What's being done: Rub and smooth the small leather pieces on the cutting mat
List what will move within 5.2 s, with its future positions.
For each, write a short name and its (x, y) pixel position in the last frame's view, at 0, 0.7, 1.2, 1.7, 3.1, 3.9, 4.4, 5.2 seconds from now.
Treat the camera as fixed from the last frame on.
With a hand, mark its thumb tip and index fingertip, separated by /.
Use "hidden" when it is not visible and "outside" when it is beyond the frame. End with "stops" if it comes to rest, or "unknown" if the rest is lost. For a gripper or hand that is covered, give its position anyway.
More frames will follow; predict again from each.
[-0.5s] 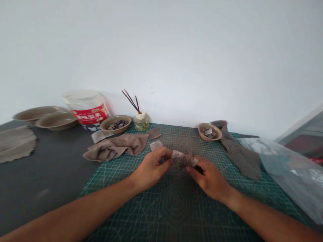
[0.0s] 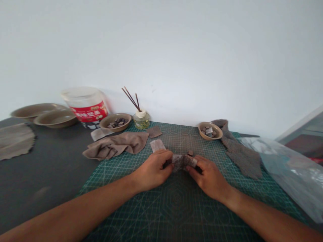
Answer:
brown rectangular leather piece: (184, 162) (182, 156) (184, 161) (183, 160) (182, 161) (184, 168) (186, 160) (185, 156)
left hand: (171, 165)/(169, 168) (172, 157)/(173, 161) (173, 155)/(177, 151) (174, 156)/(172, 157) (174, 155)/(172, 156) (175, 157)/(172, 164) (178, 162)/(171, 168) (176, 159)/(170, 164)
right hand: (188, 168)/(186, 169) (191, 165)/(188, 164) (199, 164)/(188, 158) (203, 164)/(192, 166) (195, 162)/(192, 170) (200, 168)/(195, 167) (193, 170)/(196, 174) (196, 169)/(200, 175)

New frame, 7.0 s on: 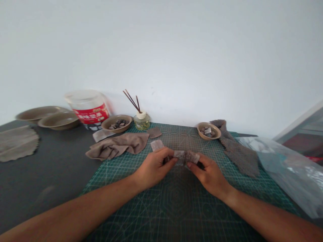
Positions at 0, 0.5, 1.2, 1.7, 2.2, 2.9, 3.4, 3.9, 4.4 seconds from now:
left hand: (176, 159)/(173, 162) (173, 158)/(174, 159) (173, 165)/(172, 166) (172, 164)/(171, 166) (171, 157)/(175, 157) (165, 158)/(172, 140) (157, 163)/(176, 140) (153, 135)/(171, 134) (156, 139)/(174, 135)
right hand: (188, 164)/(187, 164) (188, 164)/(186, 163) (187, 166)/(185, 166) (187, 165)/(186, 166) (190, 162)/(188, 159) (189, 162)/(186, 157) (191, 158)/(190, 158) (194, 161)/(189, 154) (217, 142)/(195, 142)

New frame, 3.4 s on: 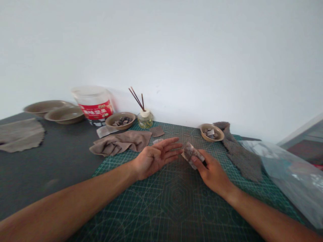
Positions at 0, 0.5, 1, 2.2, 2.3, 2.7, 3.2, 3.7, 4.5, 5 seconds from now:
brown rectangular leather piece: (192, 155) (189, 160) (184, 162) stops
left hand: (160, 162)/(179, 140) (157, 134)/(175, 134) (160, 138)/(177, 135) (168, 141)/(171, 136) (169, 141)/(171, 139) (173, 144)/(167, 156) (164, 137)/(156, 158) (164, 139)/(155, 159) (166, 141)/(161, 151) (168, 146)/(165, 140)
right hand: (194, 159)/(192, 158) (197, 162)/(191, 154) (221, 144)/(199, 143) (224, 139)/(206, 138) (221, 140)/(206, 139) (214, 140)/(202, 144) (210, 142)/(201, 146) (208, 143)/(200, 149) (206, 144)/(198, 151) (206, 144)/(198, 150)

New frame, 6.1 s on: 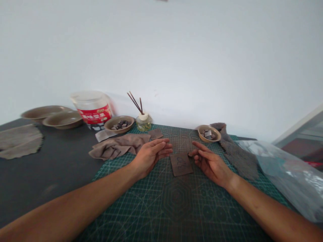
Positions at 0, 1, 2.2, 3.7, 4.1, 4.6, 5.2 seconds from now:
left hand: (167, 144)/(169, 141) (164, 140)/(157, 156) (166, 144)/(161, 154) (171, 150)/(171, 151) (166, 155)/(170, 149) (164, 152)/(166, 142) (164, 154)/(168, 152)
right hand: (199, 152)/(194, 143) (200, 149)/(194, 147) (200, 149)/(194, 148) (199, 150)/(193, 148) (194, 161)/(190, 153) stops

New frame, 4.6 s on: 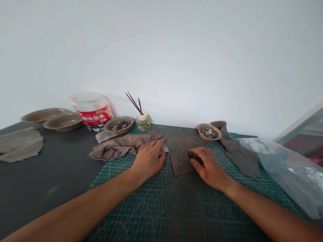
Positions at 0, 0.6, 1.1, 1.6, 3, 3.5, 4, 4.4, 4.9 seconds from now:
left hand: (164, 152)/(166, 142) (164, 154)/(169, 151) (163, 153)/(170, 151) (163, 152)/(170, 153) (164, 150)/(165, 141) (165, 150)/(163, 137) (166, 151)/(164, 137) (162, 149)/(163, 137) (160, 147)/(164, 143)

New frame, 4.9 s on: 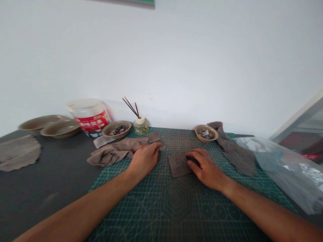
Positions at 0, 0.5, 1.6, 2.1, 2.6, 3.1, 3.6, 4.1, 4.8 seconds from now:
tiny dark brown piece: hidden hidden (189, 155) (192, 158) (193, 156) (194, 155) (191, 161) (190, 165) (187, 172)
left hand: (158, 150)/(162, 146) (160, 150)/(163, 149) (158, 149)/(165, 143) (158, 149)/(164, 143) (160, 150)/(167, 144) (163, 153)/(171, 148) (173, 174)/(188, 170) (172, 174)/(187, 172) (177, 177)/(186, 173)
right hand: (190, 163)/(186, 157) (190, 162)/(187, 157) (193, 162)/(190, 157) (193, 163)/(194, 160) (195, 161)/(195, 155) (193, 159)/(193, 156) (191, 168)/(191, 160) (190, 175)/(189, 164) (188, 178)/(180, 171)

